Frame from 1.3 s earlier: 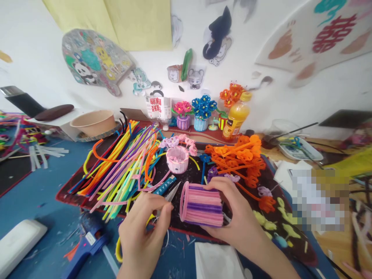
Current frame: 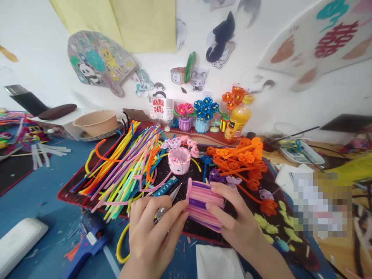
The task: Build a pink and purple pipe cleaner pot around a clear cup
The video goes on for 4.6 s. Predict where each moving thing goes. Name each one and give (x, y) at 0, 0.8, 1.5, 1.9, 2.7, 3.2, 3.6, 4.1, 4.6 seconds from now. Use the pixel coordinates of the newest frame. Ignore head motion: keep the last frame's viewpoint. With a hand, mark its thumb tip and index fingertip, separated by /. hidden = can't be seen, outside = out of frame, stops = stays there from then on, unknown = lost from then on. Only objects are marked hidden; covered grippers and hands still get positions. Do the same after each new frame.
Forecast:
pink and purple striped pipe cleaner pot: (205, 205) (207, 219) (209, 234) (199, 215) (192, 210) stops
left hand: (176, 209)/(185, 205) (169, 210)/(180, 206) (183, 217)/(196, 210) (183, 202)/(192, 194) (178, 200)/(183, 191) (181, 203)/(186, 194) (183, 203)/(187, 193) (184, 216)/(187, 193) (185, 217)/(188, 192)
right hand: (218, 207)/(204, 211) (215, 218)/(214, 209) (214, 264)/(206, 201) (197, 237)/(193, 197) (195, 229)/(194, 194) (194, 228)/(191, 196) (194, 232)/(192, 197) (194, 232)/(192, 197) (197, 231)/(191, 195)

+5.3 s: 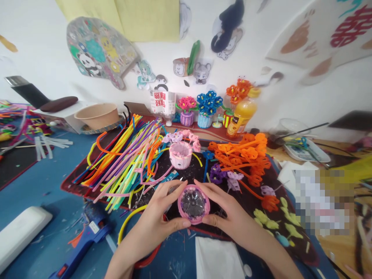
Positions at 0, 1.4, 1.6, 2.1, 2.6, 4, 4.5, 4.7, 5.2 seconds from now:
pink and purple striped pipe cleaner pot: (194, 204) (195, 205) (195, 206) (195, 205) (199, 205) (201, 201) stops
left hand: (191, 222)/(191, 184) (191, 225)/(191, 185) (192, 225)/(193, 185) (192, 227)/(192, 184) (193, 229)/(190, 183) (183, 202)/(186, 208) stops
right hand: (197, 217)/(192, 183) (201, 217)/(194, 182) (200, 220)/(192, 185) (200, 229)/(194, 182) (195, 229)/(192, 188) (196, 210)/(205, 182) (197, 210)/(204, 187) (198, 209)/(203, 188) (199, 210)/(196, 194)

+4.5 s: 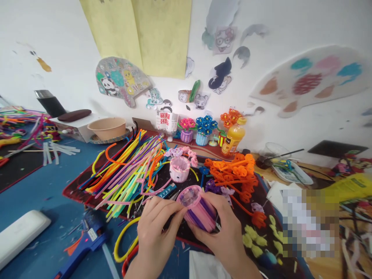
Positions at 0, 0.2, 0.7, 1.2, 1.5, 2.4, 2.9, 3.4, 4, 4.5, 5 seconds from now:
pink and purple striped pipe cleaner pot: (198, 208) (198, 208) (198, 207) (197, 207) (197, 208) (199, 211) (198, 214) (197, 215) (198, 214) (197, 217) (196, 218)
left hand: (182, 207)/(186, 213) (181, 206)/(186, 213) (182, 208)/(184, 213) (181, 207)/(183, 212) (179, 205)/(180, 209) (181, 207)/(185, 208) (186, 211)/(187, 216) (177, 202)/(178, 213) (160, 193)/(159, 212) (168, 194)/(169, 208) (179, 206)/(176, 215)
right hand: (194, 218)/(200, 196) (195, 218)/(199, 197) (195, 219)/(194, 201) (196, 218)/(191, 202) (194, 219)/(193, 199) (197, 223)/(197, 199) (195, 230)/(192, 204) (197, 230)/(195, 203) (203, 227)/(201, 198) (201, 230)/(199, 201) (199, 233)/(197, 202)

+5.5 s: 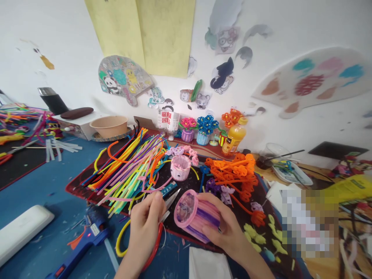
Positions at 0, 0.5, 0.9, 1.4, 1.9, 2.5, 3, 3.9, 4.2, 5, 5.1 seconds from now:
pink and purple striped pipe cleaner pot: (196, 215) (211, 210) (218, 214) (217, 219) (226, 218) (232, 207) (227, 211) (216, 203) (217, 203) (228, 226) (232, 242)
left hand: (161, 192)/(158, 218) (140, 183)/(139, 183) (135, 186)/(130, 203) (184, 197)/(180, 207) (214, 207)/(216, 203) (130, 162)/(130, 186) (217, 223)/(205, 173) (201, 193)/(201, 187) (199, 193)/(204, 195) (174, 239)/(173, 240) (168, 247)/(166, 253)
right hand: (201, 228)/(199, 199) (228, 218)/(217, 189) (243, 219)/(221, 191) (241, 226)/(220, 193) (246, 219)/(221, 186) (245, 210)/(226, 188) (236, 200)/(208, 198) (210, 209)/(217, 180) (208, 209)/(214, 183) (235, 233)/(242, 201) (239, 253)/(248, 215)

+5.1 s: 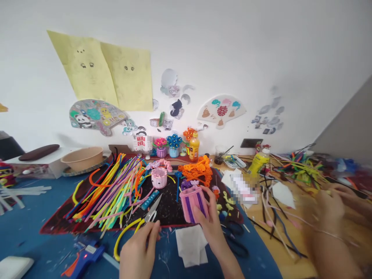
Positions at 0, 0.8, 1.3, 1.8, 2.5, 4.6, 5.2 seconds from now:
pink and purple striped pipe cleaner pot: (195, 204) (201, 213) (205, 202) (206, 191) (205, 192) (206, 193) (201, 193)
left hand: (159, 226)/(159, 235) (160, 232)/(163, 235) (189, 196)/(190, 201) (186, 177)/(185, 192) (187, 179)/(189, 184) (183, 179)/(182, 188) (188, 185)/(191, 185)
right hand: (196, 204)/(202, 188) (206, 214)/(212, 198) (214, 203)/(212, 188) (215, 192)/(207, 181) (214, 188)/(209, 182) (215, 190)/(212, 182) (204, 193)/(206, 182)

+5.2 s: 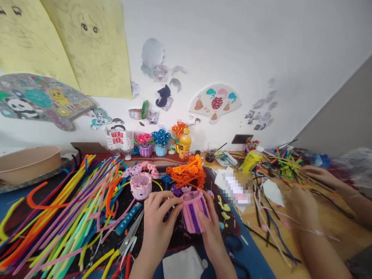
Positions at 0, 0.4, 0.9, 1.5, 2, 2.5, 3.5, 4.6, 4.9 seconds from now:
left hand: (179, 203)/(183, 204) (177, 204)/(179, 206) (177, 203)/(178, 206) (178, 202)/(167, 211) (166, 197)/(157, 207) (172, 197)/(174, 193) (158, 199)/(161, 201) (157, 194)/(159, 208) (165, 199)/(168, 204)
right hand: (199, 210)/(201, 192) (199, 210)/(200, 193) (198, 214)/(201, 193) (196, 221)/(206, 196) (197, 221)/(205, 194) (197, 221)/(204, 196) (185, 223)/(197, 196) (186, 221)/(196, 197) (188, 226)/(199, 197)

